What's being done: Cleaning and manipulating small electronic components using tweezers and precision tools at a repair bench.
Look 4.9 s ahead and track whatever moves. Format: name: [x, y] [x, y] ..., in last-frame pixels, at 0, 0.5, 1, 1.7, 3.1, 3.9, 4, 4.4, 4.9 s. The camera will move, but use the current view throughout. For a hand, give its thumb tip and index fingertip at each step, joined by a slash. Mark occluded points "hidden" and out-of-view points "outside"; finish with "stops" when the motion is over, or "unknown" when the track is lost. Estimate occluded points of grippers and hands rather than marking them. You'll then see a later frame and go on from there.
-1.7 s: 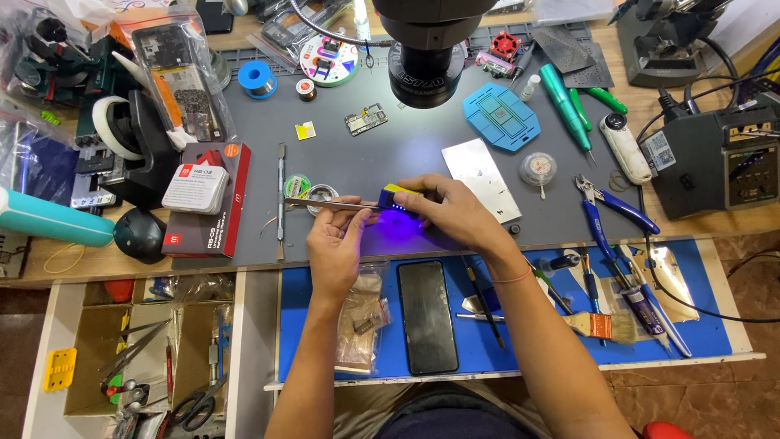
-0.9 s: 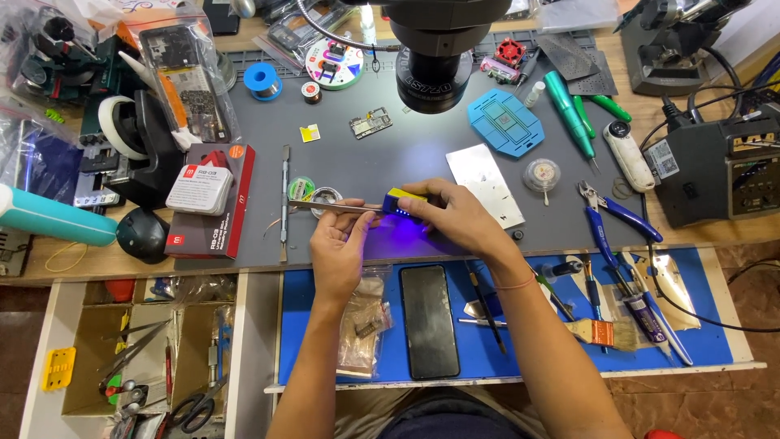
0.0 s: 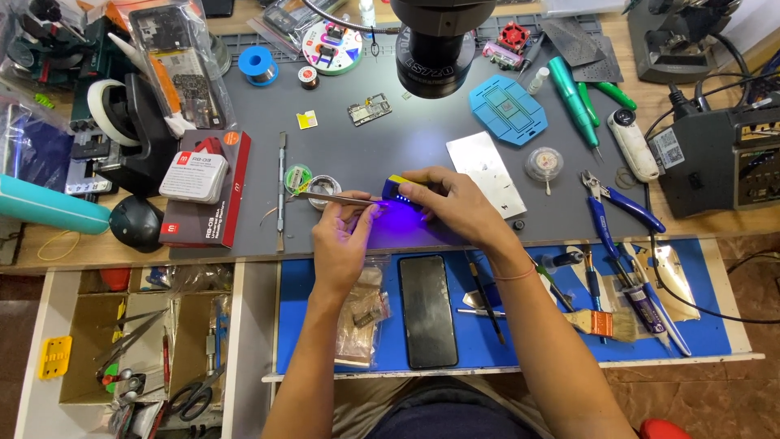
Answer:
metal tweezers: [341, 199] [343, 200] [338, 189] [338, 180] stops
left hand: [374, 208]/[370, 197] [374, 209]/[371, 197] [369, 206]/[356, 174] [369, 198]/[362, 174] stops

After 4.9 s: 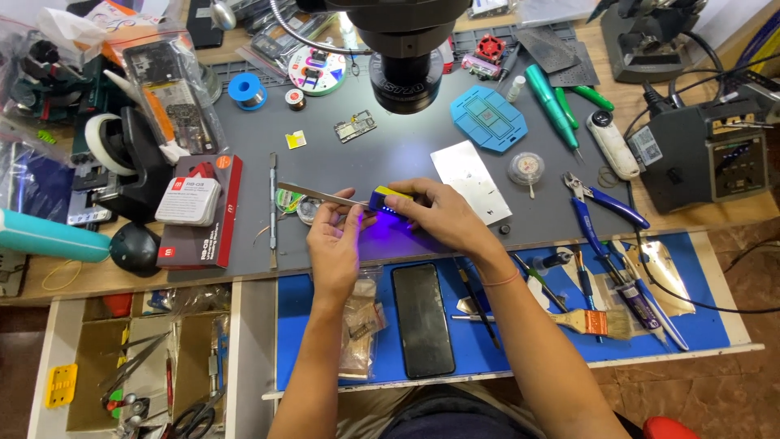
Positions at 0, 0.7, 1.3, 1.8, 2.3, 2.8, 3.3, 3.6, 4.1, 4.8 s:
metal tweezers: [324, 196] [319, 196] [324, 198] [324, 197] [324, 196] [325, 197] [325, 197] [324, 197] [320, 205] [323, 221]
yellow and blue UV lamp with fan: [391, 200] [394, 201] [393, 200] [393, 201] [392, 200] [393, 201] [393, 200] [393, 202] [396, 193] [395, 232]
left hand: [358, 208]/[353, 191] [355, 208]/[347, 192] [357, 208]/[352, 192] [359, 210]/[353, 192] [359, 210]/[354, 192] [360, 210]/[354, 192] [360, 210]/[354, 192] [359, 211]/[355, 193] [351, 211]/[347, 199] [348, 213]/[345, 207]
right hand: [382, 197]/[390, 190] [388, 195]/[392, 187] [385, 199]/[390, 189] [385, 199]/[391, 190] [385, 199]/[388, 187] [381, 201]/[387, 185] [378, 201]/[386, 185] [377, 203]/[387, 187] [384, 199]/[395, 176] [384, 217]/[377, 198]

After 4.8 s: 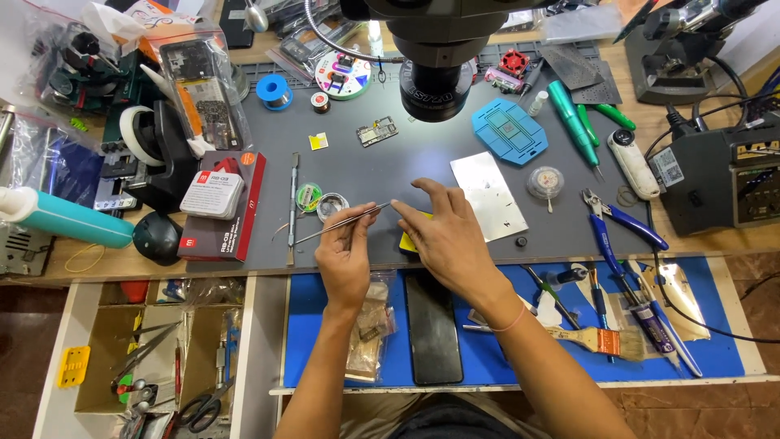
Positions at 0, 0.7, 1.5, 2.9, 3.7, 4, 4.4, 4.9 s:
metal tweezers: [342, 222] [341, 223] [360, 224] [351, 221] stops
yellow and blue UV lamp with fan: [412, 238] [401, 162] stops
dark blue handled blade tool: [502, 312] [502, 312] [502, 312] [535, 295] [422, 207] [413, 206] stops
left hand: [367, 216]/[365, 210] [371, 219]/[369, 212] [385, 230]/[386, 222] [379, 229]/[380, 220] [370, 227]/[372, 220] stops
right hand: [403, 222]/[396, 203] [394, 187]/[403, 141] [529, 298]/[519, 283] [535, 302]/[529, 285] [407, 212]/[411, 210] [400, 211]/[404, 209] stops

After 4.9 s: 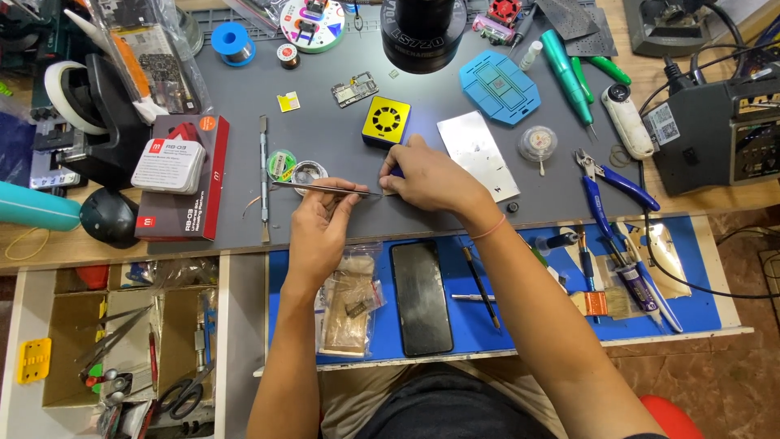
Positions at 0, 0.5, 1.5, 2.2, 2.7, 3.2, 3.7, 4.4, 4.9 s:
dark blue handled blade tool: [395, 173] [394, 173] [395, 174] [396, 173] [396, 174] [396, 174] [397, 174] [401, 169] [410, 181]

